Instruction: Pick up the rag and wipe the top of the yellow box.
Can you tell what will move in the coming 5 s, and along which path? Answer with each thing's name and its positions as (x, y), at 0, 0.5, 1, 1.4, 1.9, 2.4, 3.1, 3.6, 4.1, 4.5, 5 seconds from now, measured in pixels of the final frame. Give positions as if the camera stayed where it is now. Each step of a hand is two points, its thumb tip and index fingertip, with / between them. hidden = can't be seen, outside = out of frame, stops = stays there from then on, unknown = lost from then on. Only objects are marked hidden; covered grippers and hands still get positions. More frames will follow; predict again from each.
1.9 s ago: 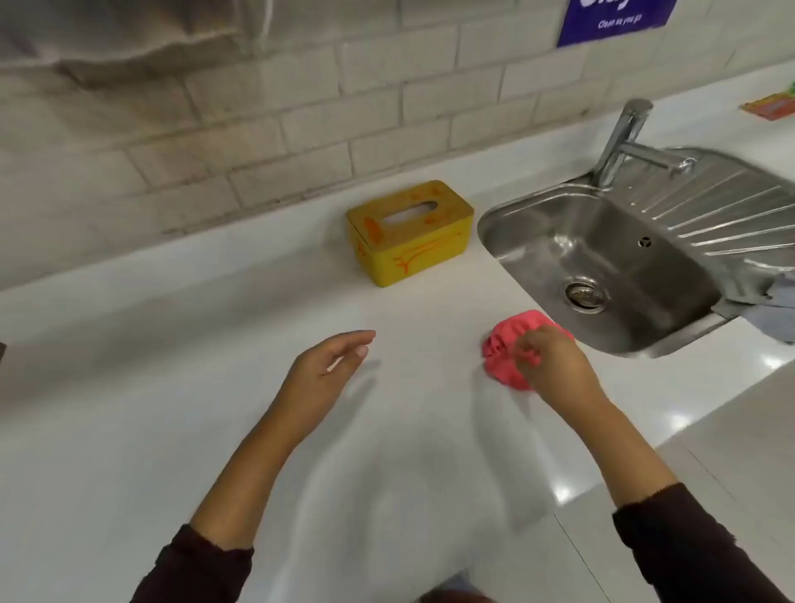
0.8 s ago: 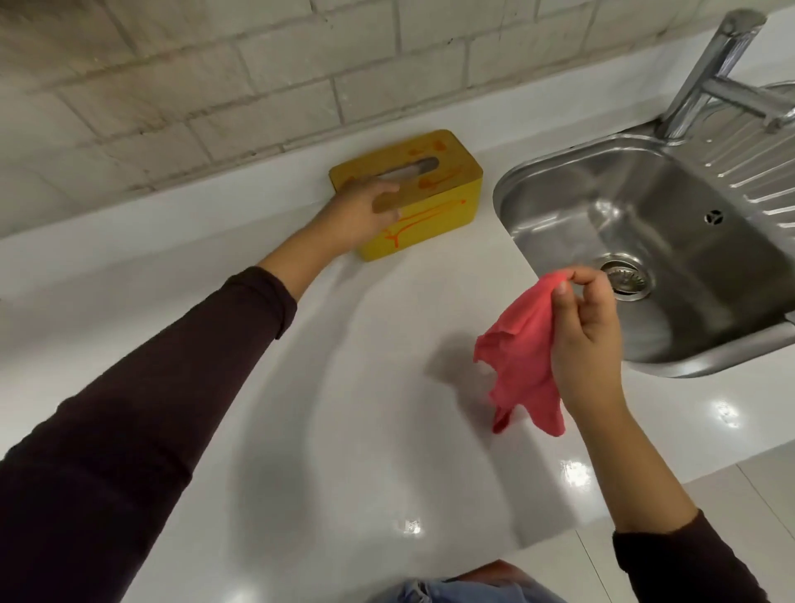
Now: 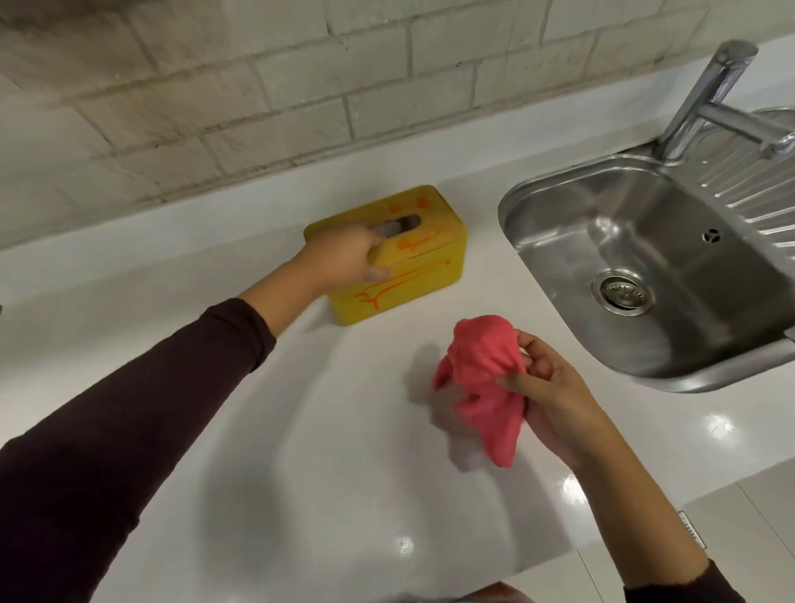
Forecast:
red cloth rag: (486, 379) (395, 463) (289, 579) (312, 567) (284, 566) (276, 574) (280, 569) (266, 581) (247, 588) (203, 566) (274, 568)
yellow tissue box: (389, 254) (298, 364) (211, 469) (153, 518) (166, 501) (176, 495) (201, 485) stops
left hand: (388, 273)/(387, 245) (292, 407)/(289, 371) (200, 548)/(213, 468) outside/(27, 471) outside/(36, 464) (127, 594)/(38, 465) (136, 589)/(99, 440) (134, 591)/(95, 440) stops
right hand: (489, 383)/(489, 341) (409, 450)/(405, 443) (316, 551)/(294, 543) (367, 502)/(326, 499) (281, 486)/(241, 471) (242, 485)/(219, 472) (271, 500)/(268, 488) (255, 518)/(237, 497) (228, 530)/(213, 513) (207, 552)/(173, 545) (190, 546)/(169, 525)

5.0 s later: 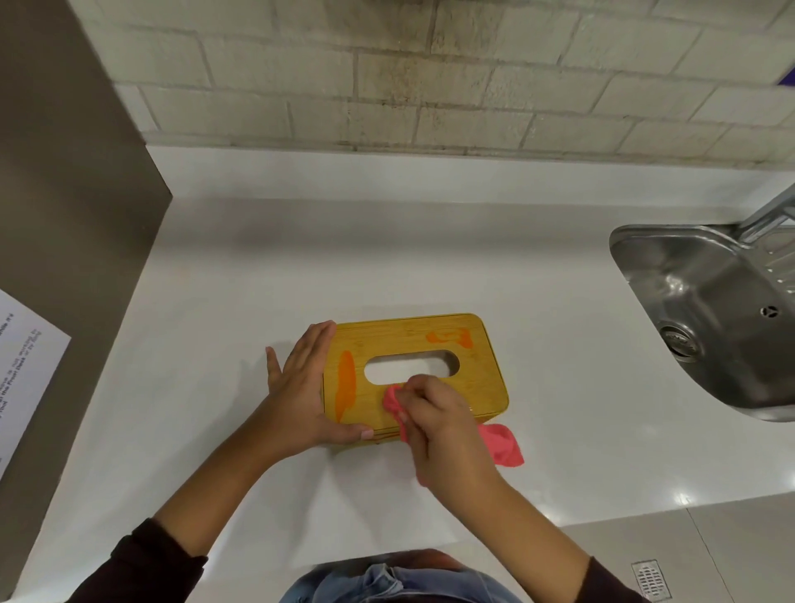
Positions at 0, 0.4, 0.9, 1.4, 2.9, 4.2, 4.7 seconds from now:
red cloth rag: (494, 444) (465, 464) (466, 465) (480, 468) (494, 436) (407, 391) (413, 407)
yellow tissue box: (412, 375) (411, 375) (412, 376) (412, 375) (338, 366) (371, 370) (371, 370)
left hand: (374, 436)/(335, 318) (375, 435)/(333, 318) (374, 436)/(334, 319) (367, 432)/(336, 313) (355, 413)/(352, 387) (391, 442)/(376, 402) (391, 445)/(376, 402)
right hand: (411, 417)/(395, 396) (489, 402)/(465, 386) (484, 415)/(459, 408) (505, 428)/(472, 421) (508, 432)/(501, 430) (419, 407)/(404, 392) (448, 409)/(412, 413)

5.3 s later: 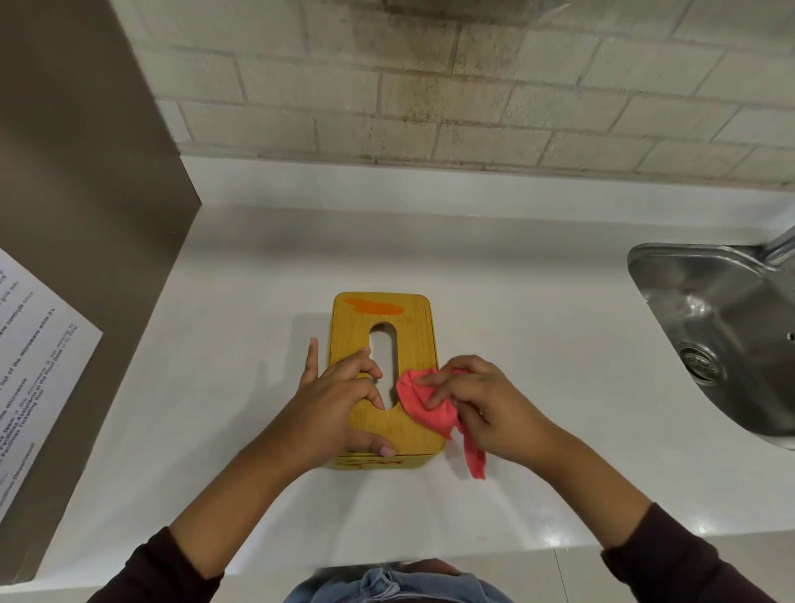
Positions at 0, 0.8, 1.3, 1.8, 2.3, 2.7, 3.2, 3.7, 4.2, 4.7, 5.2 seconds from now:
red cloth rag: (430, 405) (433, 437) (525, 404) (479, 368) (398, 331) (424, 347) (422, 357) (416, 349) (420, 372) (423, 385) (415, 325)
yellow tissue box: (384, 378) (383, 379) (381, 379) (360, 375) stops
left hand: (400, 456)/(387, 409) (439, 451)/(409, 376) (451, 406)/(403, 332) (366, 424)/(389, 358) (385, 394)/(389, 355) stops
right hand: (465, 403)/(429, 403) (462, 433)/(432, 441) (558, 381)/(532, 365) (507, 349)/(472, 330) (396, 341)/(389, 324) (422, 339)/(420, 346) (440, 356)/(410, 349) (424, 366)/(404, 349) (440, 383)/(412, 374) (453, 392)/(423, 396) (431, 321)/(404, 317)

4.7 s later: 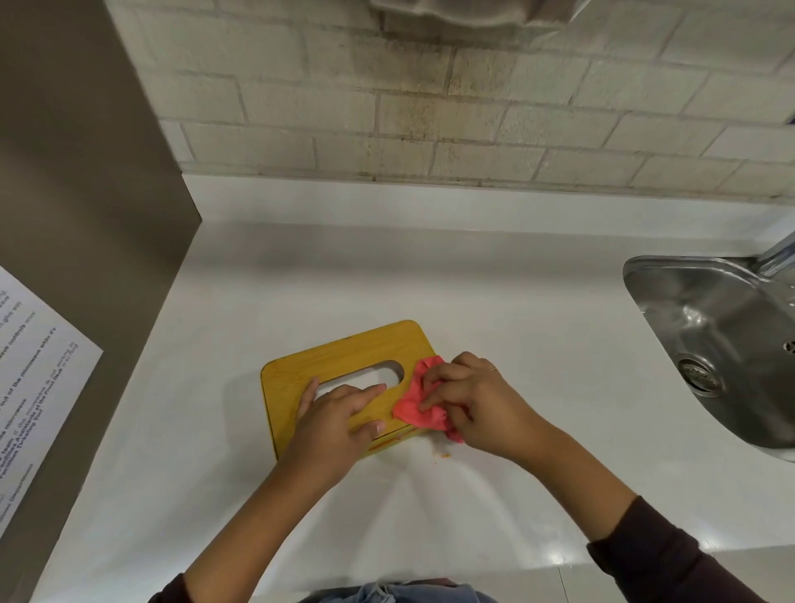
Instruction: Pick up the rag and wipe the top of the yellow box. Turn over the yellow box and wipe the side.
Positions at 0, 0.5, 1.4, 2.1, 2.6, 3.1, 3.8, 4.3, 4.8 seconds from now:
red cloth rag: (422, 400) (414, 340) (499, 432) (479, 443) (465, 391) (420, 371) (413, 384) (401, 389) (387, 407)
yellow tissue box: (356, 390) (357, 390) (357, 388) (364, 422) (353, 416) (344, 414) (347, 415) (351, 411) (353, 411)
left hand: (386, 408)/(388, 371) (384, 409)/(386, 372) (379, 415)/(379, 371) (359, 385)/(379, 359) (354, 381)/(374, 356) (342, 367)/(366, 350) stops
right hand: (452, 408)/(423, 411) (429, 336)/(403, 332) (525, 406)/(525, 381) (495, 471)/(492, 449) (491, 394)/(469, 369) (415, 398)/(407, 358) (412, 402)/(401, 373) (400, 403)/(389, 377) (381, 425)/(373, 394)

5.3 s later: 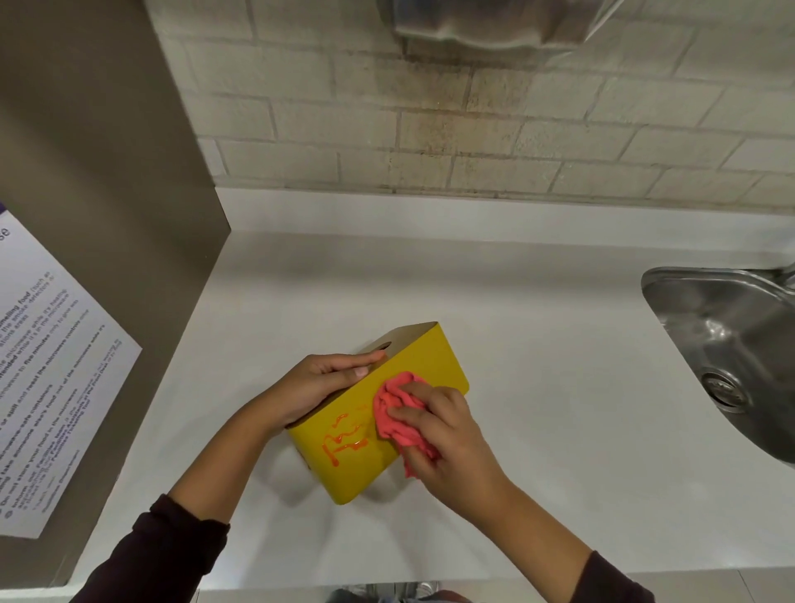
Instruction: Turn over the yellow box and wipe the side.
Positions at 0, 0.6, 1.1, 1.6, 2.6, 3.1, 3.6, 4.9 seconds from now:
red cloth rag: (402, 413) (392, 419) (383, 408) (403, 384) (397, 390) (373, 418) (340, 440) (381, 474)
yellow tissue box: (376, 412) (374, 409) (370, 402) (371, 401) (369, 399) (369, 397) stops
left hand: (366, 371)/(386, 352) (365, 369)/(381, 348) (361, 364)/(375, 340) (359, 362)/(375, 344) (359, 360)/(371, 341) (358, 360)/(369, 342) (356, 358)/(366, 339) (361, 359)/(373, 340)
right hand: (394, 432)/(388, 401) (386, 434)/(381, 403) (379, 420)/(377, 387) (399, 390)/(396, 362) (395, 403)/(387, 378) (374, 429)/(363, 402) (336, 454)/(323, 420) (381, 514)/(363, 504)

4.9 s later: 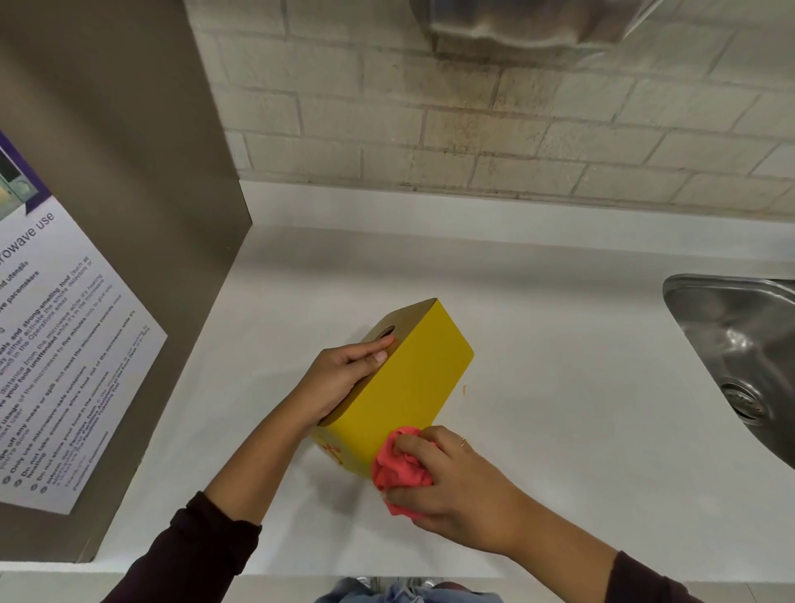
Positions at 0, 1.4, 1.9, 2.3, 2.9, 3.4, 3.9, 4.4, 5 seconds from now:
red cloth rag: (401, 469) (510, 396) (526, 356) (504, 365) (519, 371) (526, 316) (448, 337) (446, 343) (412, 334)
yellow tissue box: (390, 387) (387, 391) (393, 370) (398, 371) (392, 366) (392, 371) (380, 369) (383, 370) (375, 377)
left hand: (384, 354)/(396, 336) (389, 367)/(394, 354) (362, 414)/(389, 357) (359, 415)/(386, 360) (349, 340)/(379, 332) (349, 334)/(379, 337) (342, 331)/(375, 334) (347, 335)/(378, 336) (339, 333)/(371, 335)
right hand: (400, 508)/(382, 497) (529, 371)/(497, 351) (539, 365)/(525, 335) (506, 359)/(495, 327) (504, 363)/(525, 346) (535, 277)/(544, 259) (456, 318)/(459, 288) (432, 358)/(450, 302) (417, 342)/(410, 313)

